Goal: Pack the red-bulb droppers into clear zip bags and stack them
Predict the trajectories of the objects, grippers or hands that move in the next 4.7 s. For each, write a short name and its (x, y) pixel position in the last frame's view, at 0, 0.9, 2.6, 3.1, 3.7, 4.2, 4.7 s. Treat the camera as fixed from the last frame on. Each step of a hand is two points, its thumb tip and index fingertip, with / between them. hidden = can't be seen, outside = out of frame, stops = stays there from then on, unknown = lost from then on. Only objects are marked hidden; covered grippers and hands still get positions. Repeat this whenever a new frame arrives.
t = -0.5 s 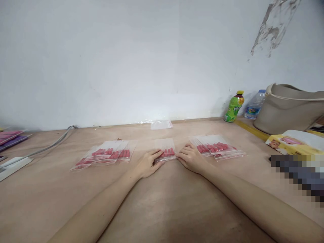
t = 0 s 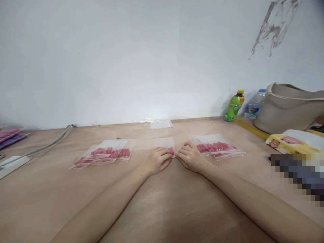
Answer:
clear zip bag of red-bulb droppers: (165, 148) (165, 147) (169, 149) (209, 136) (209, 143) stops
clear zip bag of red-bulb droppers: (104, 148) (104, 148) (104, 148) (105, 148) (128, 148) (162, 152) (165, 152)
left hand: (171, 159)/(174, 158) (174, 156)/(174, 159) (155, 158)/(155, 151) (110, 169)/(120, 147) (138, 152)/(144, 148) (168, 162)/(170, 145) (165, 166)/(168, 156)
right hand: (179, 154)/(177, 157) (177, 156)/(178, 159) (180, 152)/(176, 152) (222, 141)/(222, 141) (211, 153)/(208, 151) (174, 160)/(171, 158) (178, 158)/(177, 159)

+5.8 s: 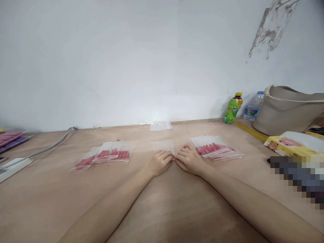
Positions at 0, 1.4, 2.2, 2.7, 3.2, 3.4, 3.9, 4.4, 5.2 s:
clear zip bag of red-bulb droppers: (164, 150) (166, 150) (165, 151) (167, 151) (194, 147) (196, 148) (203, 150) stops
clear zip bag of red-bulb droppers: (124, 153) (124, 153) (124, 153) (124, 153) (124, 150) (129, 151) (161, 154) (164, 151) (165, 152)
left hand: (171, 159)/(173, 160) (169, 158)/(169, 160) (157, 160)/(156, 162) (153, 158)/(152, 148) (139, 154)/(129, 152) (145, 155)/(135, 154) (159, 162)/(159, 150) (163, 163)/(167, 156) (166, 166)/(166, 159)
right hand: (176, 158)/(177, 160) (178, 157)/(179, 159) (179, 157)/(179, 159) (180, 155)/(174, 152) (205, 151)/(195, 146) (206, 155)/(197, 152) (191, 162)/(190, 159) (173, 161)/(172, 161) (176, 159)/(178, 161)

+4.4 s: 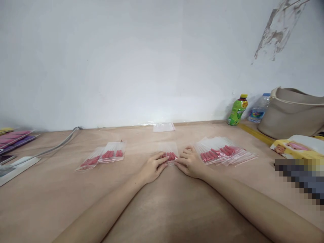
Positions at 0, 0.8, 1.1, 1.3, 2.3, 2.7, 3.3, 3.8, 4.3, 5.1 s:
clear zip bag of red-bulb droppers: (169, 153) (169, 153) (169, 153) (169, 152) (170, 152) (169, 153) (172, 153) (219, 144) stops
clear zip bag of red-bulb droppers: (113, 152) (113, 152) (113, 152) (113, 152) (113, 152) (113, 152) (113, 152) (114, 152) (153, 153) (170, 153)
left hand: (167, 164)/(170, 157) (170, 167)/(170, 160) (172, 165)/(174, 164) (173, 166)/(174, 162) (169, 161)/(168, 162) (159, 161)/(158, 164) (153, 160)/(152, 154) (126, 158)/(120, 153) (161, 164)/(158, 152) (164, 162)/(167, 161)
right hand: (177, 162)/(176, 163) (180, 160)/(182, 162) (182, 159)/(183, 163) (182, 158)/(183, 161) (181, 158)/(182, 161) (181, 158)/(182, 161) (183, 157)/(177, 158) (236, 149)/(229, 146) (193, 161)/(188, 159) (181, 165)/(179, 164)

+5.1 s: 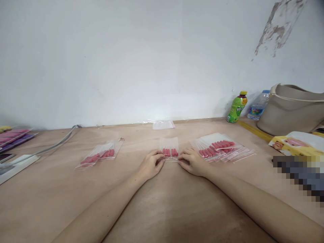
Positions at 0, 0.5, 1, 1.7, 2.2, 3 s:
left hand: (164, 160)/(167, 158) (162, 161)/(163, 159) (162, 160)/(162, 161) (175, 157)/(176, 159) (174, 157)/(175, 160) (161, 162)/(160, 163)

